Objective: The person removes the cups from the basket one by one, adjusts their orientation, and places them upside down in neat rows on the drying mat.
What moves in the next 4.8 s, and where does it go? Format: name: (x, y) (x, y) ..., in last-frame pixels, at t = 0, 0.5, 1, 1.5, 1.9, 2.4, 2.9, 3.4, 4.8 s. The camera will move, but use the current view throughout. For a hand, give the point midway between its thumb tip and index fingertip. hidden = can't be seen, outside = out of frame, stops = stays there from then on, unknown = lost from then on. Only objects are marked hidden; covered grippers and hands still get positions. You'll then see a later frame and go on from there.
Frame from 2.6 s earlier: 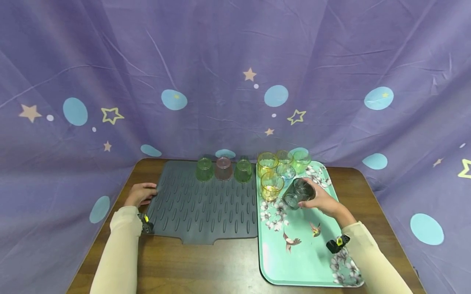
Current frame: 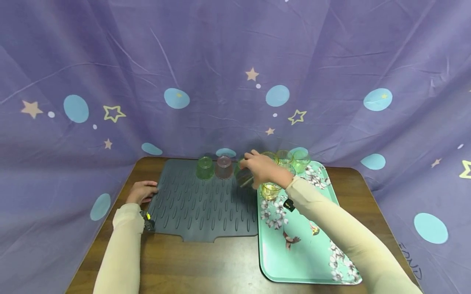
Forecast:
dark gray transparent cup: (247, 177) (244, 181) (245, 184) stops
right hand: (241, 179) (237, 183) (238, 187) (241, 191) (238, 189) (238, 187) (235, 184) (263, 167) (276, 186)

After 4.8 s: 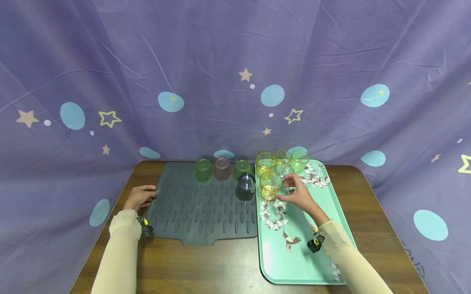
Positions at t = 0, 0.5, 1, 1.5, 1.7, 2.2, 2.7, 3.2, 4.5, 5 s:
yellow transparent cup: (270, 187) (270, 187) (268, 189) (268, 188) (269, 188) (269, 191) (272, 192) (283, 178) (229, 166) (221, 177)
right hand: (274, 187) (271, 186) (268, 188) (266, 186) (266, 187) (266, 189) (269, 190) (279, 174) (223, 166) (213, 178)

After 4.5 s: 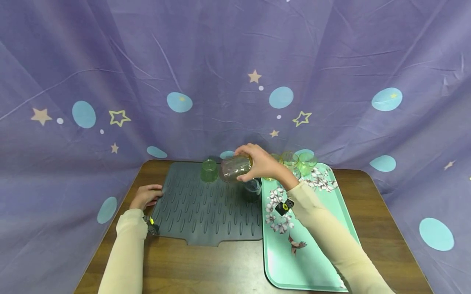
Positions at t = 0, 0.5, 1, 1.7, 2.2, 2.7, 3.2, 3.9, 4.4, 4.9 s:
yellow transparent cup: (236, 167) (228, 178) (226, 184) (228, 187) stops
right hand: (230, 168) (220, 179) (219, 185) (219, 188) (217, 189) (216, 191) (212, 192) (243, 156) (281, 157) (288, 165)

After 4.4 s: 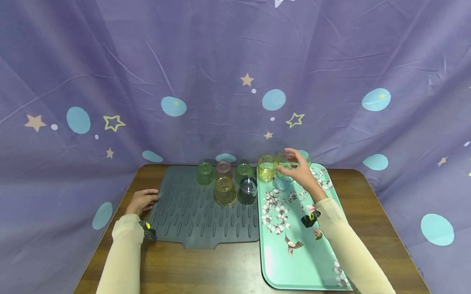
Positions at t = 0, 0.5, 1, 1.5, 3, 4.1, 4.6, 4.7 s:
blue transparent cup: (284, 180) (284, 180) (284, 180) (284, 179) (286, 181) (280, 168) (260, 164) (251, 165)
right hand: (276, 158) (283, 166) (284, 174) (283, 176) (284, 178) (272, 162) (246, 161) (240, 162)

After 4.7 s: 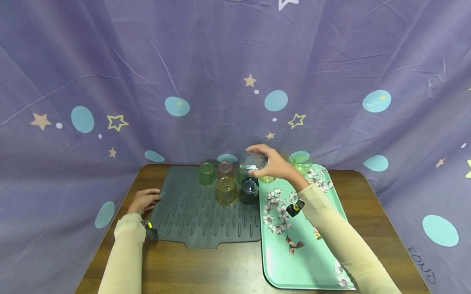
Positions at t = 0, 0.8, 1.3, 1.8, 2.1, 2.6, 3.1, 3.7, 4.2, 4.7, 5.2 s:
blue transparent cup: (254, 164) (214, 169) (205, 179) (202, 186) (203, 188) (203, 191) stops
right hand: (243, 162) (205, 170) (194, 180) (190, 186) (190, 186) (189, 189) (190, 193) (189, 192) (194, 188) (231, 161) (288, 148)

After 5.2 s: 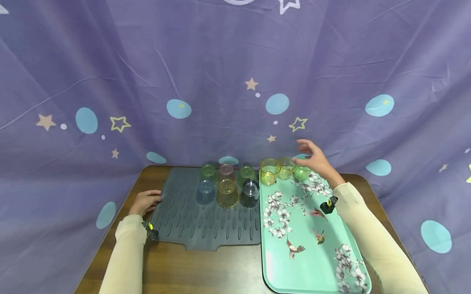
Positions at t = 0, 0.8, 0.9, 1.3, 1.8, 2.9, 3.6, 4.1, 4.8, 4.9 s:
light green transparent cup: (302, 169) (302, 169) (302, 169) (304, 170) (304, 170) (301, 184) (298, 181) (273, 185) (249, 205) (247, 207)
right hand: (289, 151) (305, 165) (304, 166) (303, 168) (301, 169) (299, 182) (293, 175) (265, 187) (242, 208) (241, 210)

